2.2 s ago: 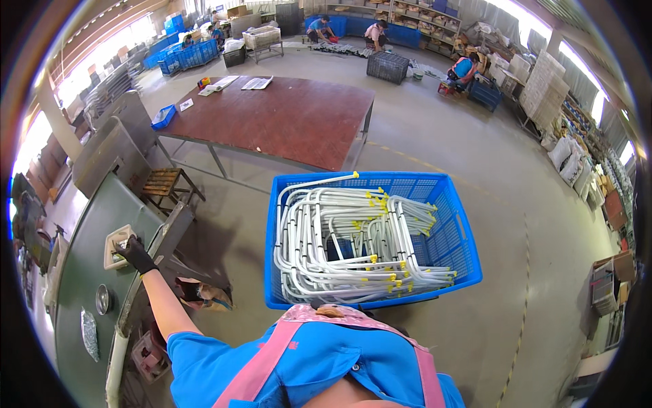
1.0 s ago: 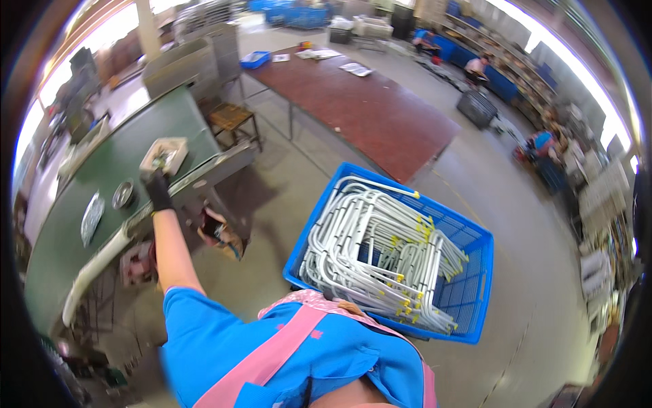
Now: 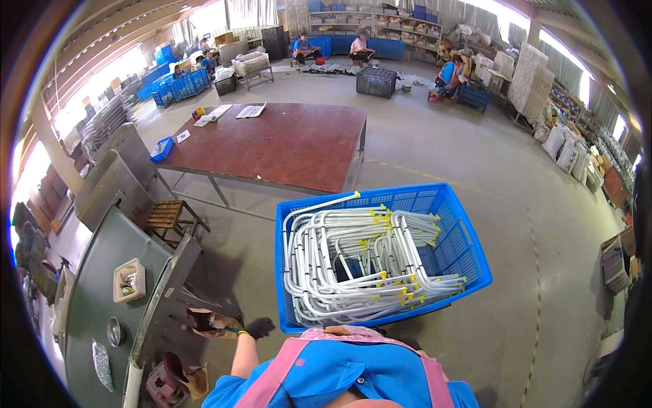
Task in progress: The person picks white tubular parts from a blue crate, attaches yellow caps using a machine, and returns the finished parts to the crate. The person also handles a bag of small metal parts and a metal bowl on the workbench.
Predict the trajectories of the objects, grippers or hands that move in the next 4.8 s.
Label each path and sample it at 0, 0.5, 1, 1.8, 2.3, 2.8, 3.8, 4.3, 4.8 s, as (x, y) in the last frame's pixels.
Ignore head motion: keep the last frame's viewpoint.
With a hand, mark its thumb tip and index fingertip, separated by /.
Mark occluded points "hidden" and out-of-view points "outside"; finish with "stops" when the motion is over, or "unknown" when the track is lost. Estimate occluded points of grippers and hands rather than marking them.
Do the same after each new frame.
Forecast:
left hand: (273, 327)/(272, 327) (289, 324)/(285, 319) (294, 334)/(290, 333) (296, 336)/(294, 335) (301, 334)/(299, 334) (290, 321)/(288, 322) (380, 373)/(378, 370) outside outside
right hand: (390, 342)/(391, 344) (391, 346)/(392, 344) (391, 342)/(393, 343) (390, 346)/(391, 348) (392, 352)/(394, 353) (353, 375)/(360, 374) outside outside (269, 391)/(270, 387)

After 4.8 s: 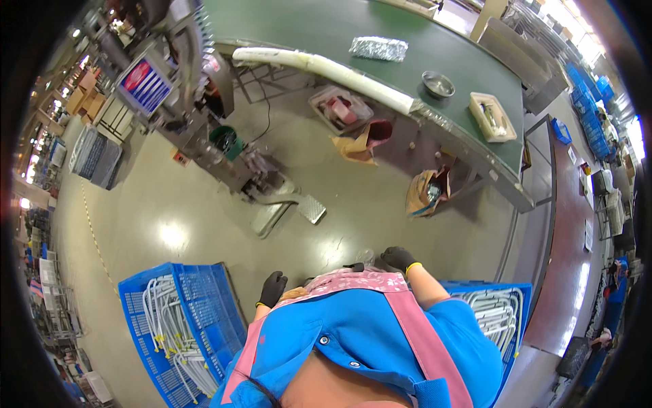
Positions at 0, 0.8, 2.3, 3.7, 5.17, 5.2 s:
clear plastic bag of metal rivets: (378, 49) (378, 49) (420, 63) (437, 70) (430, 77) (430, 77)
left hand: (285, 277)/(281, 274) (358, 132)/(356, 128) (428, 66)/(425, 68) (432, 69)/(437, 80) (423, 81)/(426, 84) (423, 79)/(426, 84)
right hand: (383, 259)/(384, 258) (429, 142)/(427, 141) (410, 81)/(430, 72) (442, 74)/(438, 78) (444, 82)/(439, 88) (444, 82)/(439, 88)

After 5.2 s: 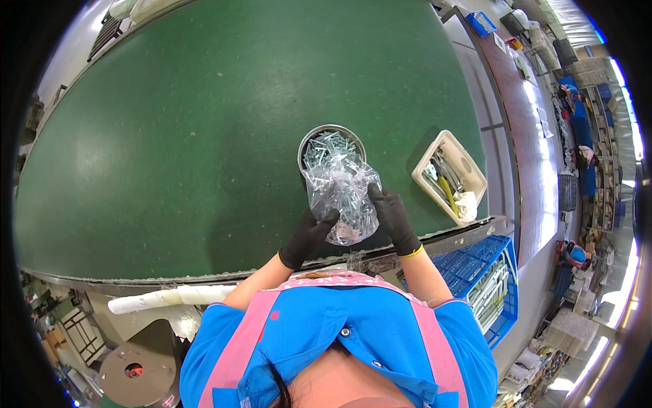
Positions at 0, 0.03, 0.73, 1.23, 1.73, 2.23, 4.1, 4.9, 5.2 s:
round metal bowl: (332, 156) (332, 156) (332, 156) (330, 157) (320, 155) (354, 217) hidden hidden hidden
clear plastic bag of metal rivets: (342, 200) (342, 200) (357, 210) (382, 205) (393, 193) (409, 192) stops
left hand: (335, 215)/(337, 200) (334, 215)/(337, 202) (364, 211)/(374, 204) (314, 186)/(304, 168) (308, 176)/(309, 154) (319, 242)/(330, 223) unknown
right hand: (369, 190)/(359, 190) (369, 192)/(360, 192) (351, 221)/(363, 191) (404, 208)/(402, 195) (438, 197)/(437, 189) (398, 251)/(396, 215) unknown

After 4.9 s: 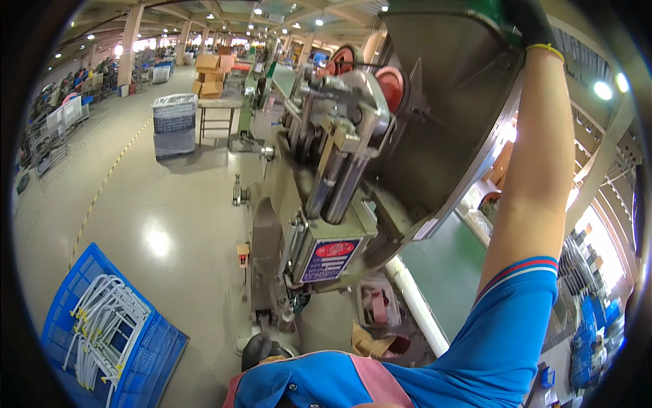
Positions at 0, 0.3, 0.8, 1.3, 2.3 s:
left hand: (271, 345)/(273, 340) (268, 353)/(271, 350) (382, 371)/(382, 369) (438, 359)/(441, 363) outside

